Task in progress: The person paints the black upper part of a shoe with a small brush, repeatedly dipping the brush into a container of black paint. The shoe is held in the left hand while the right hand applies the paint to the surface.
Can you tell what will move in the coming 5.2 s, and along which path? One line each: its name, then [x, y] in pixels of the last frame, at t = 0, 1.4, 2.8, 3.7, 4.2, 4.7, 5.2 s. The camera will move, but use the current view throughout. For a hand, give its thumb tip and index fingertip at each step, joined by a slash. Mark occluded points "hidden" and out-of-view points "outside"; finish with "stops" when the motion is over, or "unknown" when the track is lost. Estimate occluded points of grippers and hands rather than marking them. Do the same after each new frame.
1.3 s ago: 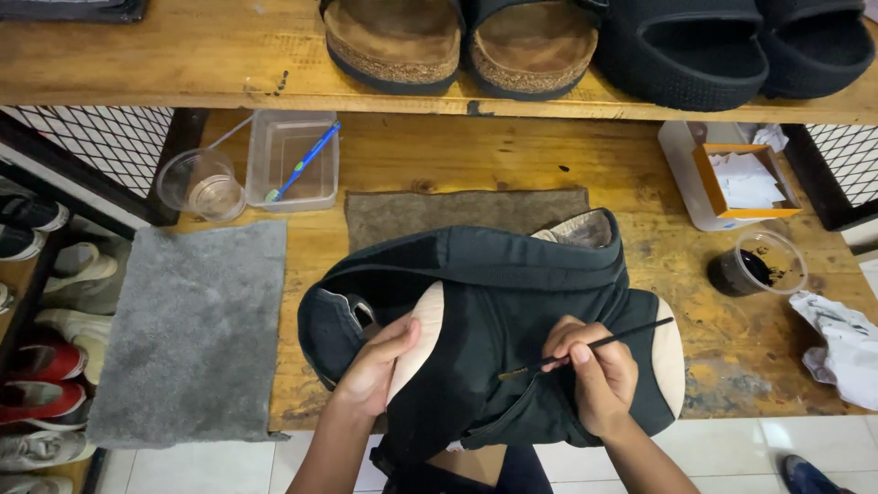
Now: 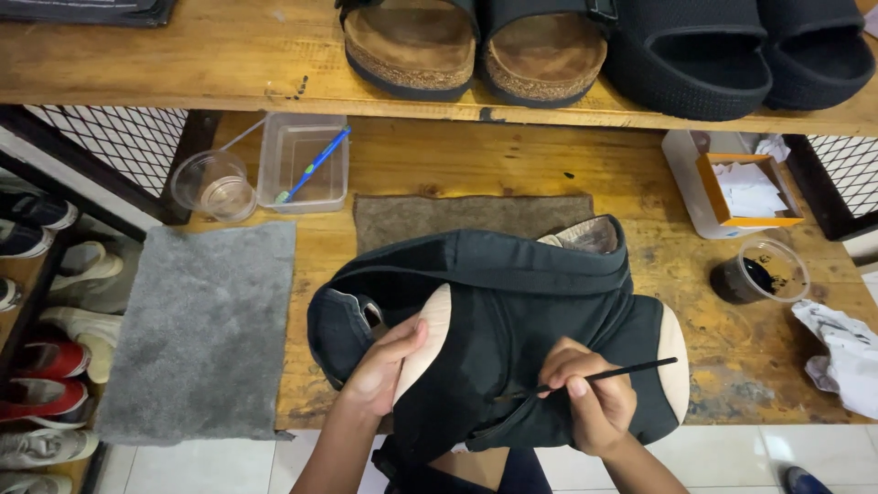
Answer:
black fabric shoe or bag with cream patches: [498, 340] [498, 340] [499, 340] [486, 339] [471, 332] [479, 334] [495, 337]
small black-handled paintbrush: [587, 379] [584, 390] [608, 420] outside [841, 285] [827, 279] outside
left hand: [427, 325]/[450, 307] [427, 325]/[450, 306] [428, 324]/[451, 309] [414, 332]/[430, 312] [378, 336]/[378, 321] [384, 328]/[383, 321] [417, 329]/[437, 308]
right hand: [576, 378]/[554, 384] [568, 385]/[546, 391] [577, 413]/[554, 412] outside/[869, 301] [845, 277]/[806, 283] [816, 271]/[784, 285] outside/[864, 310]

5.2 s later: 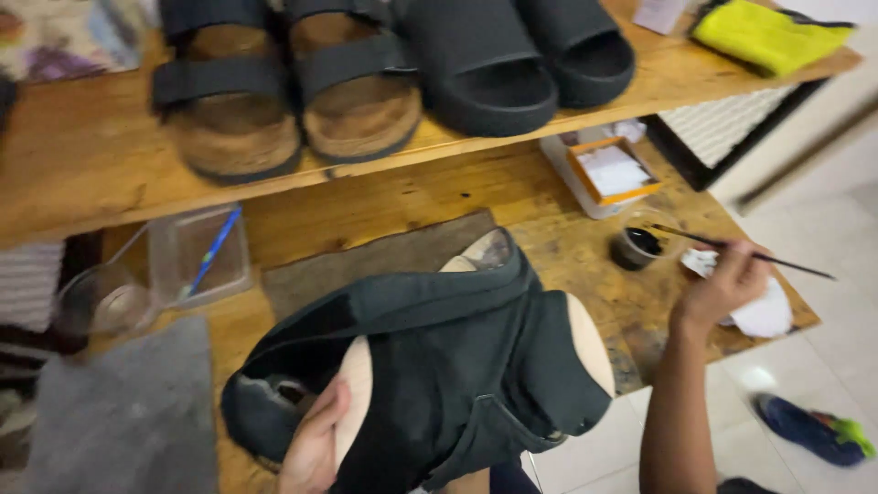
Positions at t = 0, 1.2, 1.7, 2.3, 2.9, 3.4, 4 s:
small black-handled paintbrush: [741, 251] [455, 388] [484, 369] [471, 394] [491, 398] [494, 379] [485, 409]
right hand: [747, 244]/[726, 251] [463, 369]/[454, 390] [473, 370]/[463, 385] [457, 395]/[446, 407] [470, 401]/[459, 411] [477, 379]/[466, 392] [466, 408]/[455, 416]

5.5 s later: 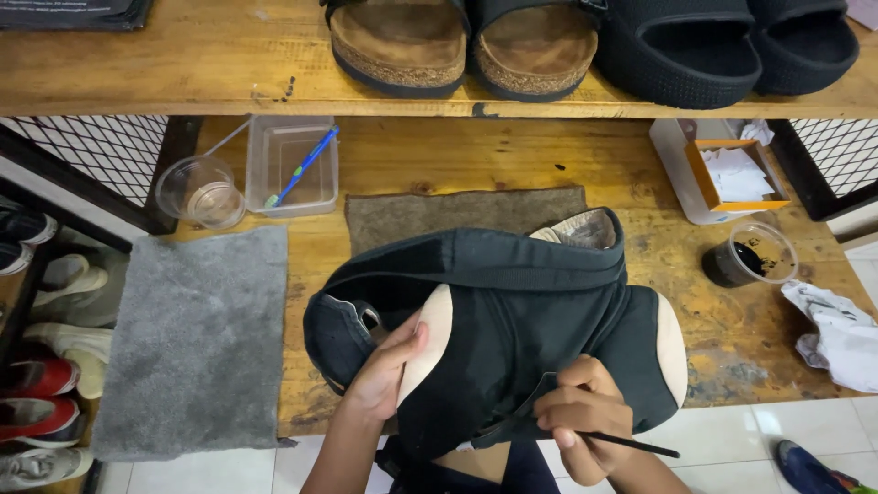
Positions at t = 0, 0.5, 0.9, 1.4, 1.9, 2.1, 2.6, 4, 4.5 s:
black fabric shoe or bag with cream patches: [497, 336] [497, 337] [498, 336] [497, 337] [497, 336] [497, 337] [498, 337] [482, 326] [485, 328]
small black-handled paintbrush: [598, 436] [590, 406] [588, 390] [593, 398] [593, 405] [583, 408] [594, 403] [849, 263] [827, 252]
left hand: [425, 326]/[445, 301] [428, 328]/[446, 300] [428, 329]/[444, 301] [427, 329]/[443, 301] [427, 329]/[442, 302] [427, 327]/[442, 301] [427, 328]/[446, 301] [392, 338]/[395, 321] unknown
right hand: [565, 423]/[544, 425] [566, 397]/[545, 400] [564, 380]/[545, 386] [569, 387]/[547, 393] [568, 393]/[548, 396] [559, 395]/[540, 401] [576, 395]/[553, 396] [850, 257]/[811, 267] [807, 245]/[786, 259]

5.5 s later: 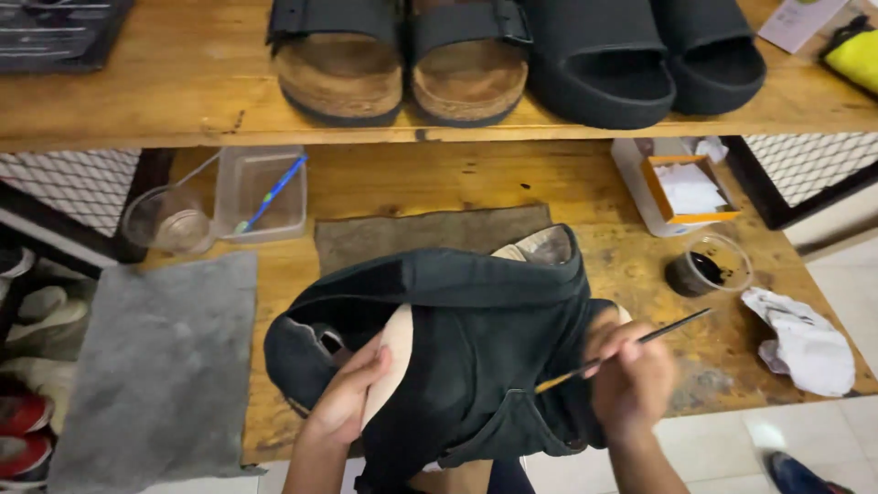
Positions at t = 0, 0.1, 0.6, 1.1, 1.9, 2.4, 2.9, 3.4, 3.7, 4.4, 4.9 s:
small black-handled paintbrush: [623, 350] [593, 359] [554, 367] [555, 371] [566, 361] [553, 357] [554, 359] [554, 367] [562, 369] [566, 380] [622, 377]
left hand: [389, 352]/[404, 322] [390, 352]/[405, 322] [390, 353]/[407, 321] [390, 352]/[410, 321] [389, 352]/[409, 322] [384, 364]/[405, 327] [382, 366]/[400, 330] [382, 366]/[401, 330] [383, 366]/[402, 329] [382, 365]/[401, 328] [378, 334]/[421, 338]
right hand: [628, 346]/[606, 358] [600, 354]/[577, 366] [547, 367]/[525, 376] [546, 369]/[523, 380] [559, 360]/[535, 368] [554, 358]/[531, 372] [549, 359]/[525, 371] [549, 369]/[524, 380] [556, 371]/[530, 378] [554, 385]/[532, 390] [623, 378]/[597, 378]

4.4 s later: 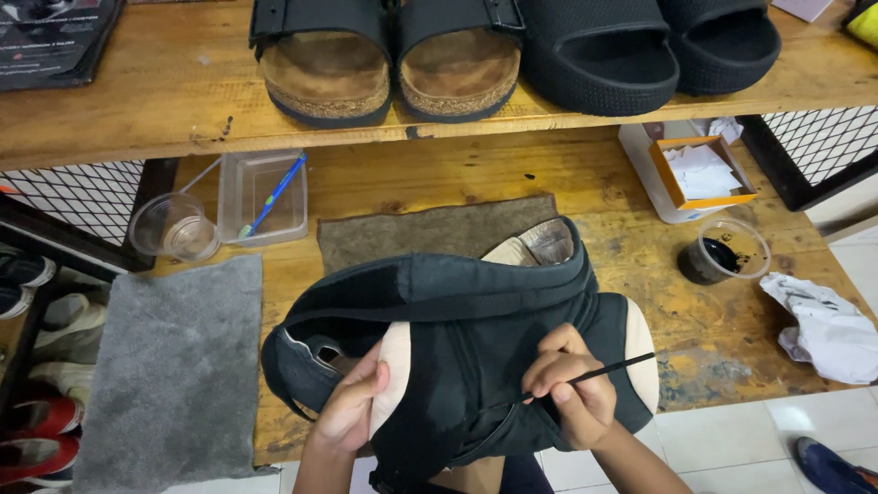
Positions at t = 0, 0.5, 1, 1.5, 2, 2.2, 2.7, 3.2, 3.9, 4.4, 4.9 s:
black fabric shoe or bag with cream patches: [462, 355] [467, 361] [465, 358] [464, 364] [462, 367] [461, 369] [460, 366] [454, 359] [453, 369] [456, 374] [449, 374]
small black-handled paintbrush: [571, 380] [629, 376] [569, 307] [479, 332] [454, 319] [486, 290] [483, 285] [465, 269] [459, 277] [469, 273] [470, 270]
left hand: [387, 366]/[406, 328] [383, 335]/[427, 337] [408, 359]/[423, 328] [416, 369]/[439, 332] [422, 365]/[440, 349] [420, 380]/[443, 351] [406, 357]/[421, 345] [410, 322]/[416, 333] [417, 331]/[423, 327] [418, 359]/[421, 362] [420, 365]/[397, 387]
right hand: [558, 385]/[536, 391] [630, 377]/[604, 376] [545, 334]/[539, 319] [454, 345]/[458, 344] [444, 327]/[451, 338] [465, 312]/[466, 307] [459, 301]/[465, 300] [445, 288]/[448, 285] [432, 300]/[438, 294] [439, 304]/[447, 289] [446, 291]/[452, 292]

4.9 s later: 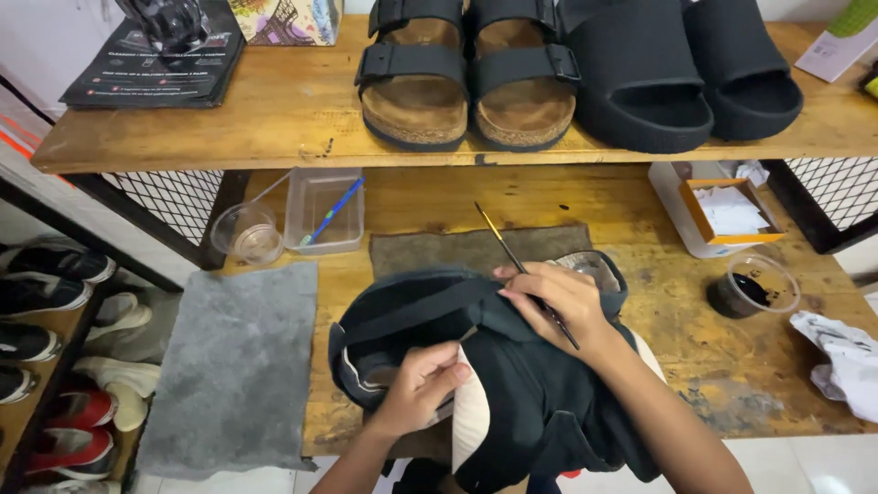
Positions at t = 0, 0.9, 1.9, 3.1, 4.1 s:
small black-handled paintbrush: [527, 276] [554, 258] [581, 330] [869, 320] [821, 291]
left hand: [468, 365]/[446, 384] [462, 374]/[475, 353] [456, 379]/[472, 350] [447, 384]/[449, 339] [423, 387]/[425, 342]
right hand: [504, 293]/[510, 294] [559, 289]/[545, 276] [568, 342]/[556, 348] [847, 299]/[827, 311] [795, 278]/[780, 293]

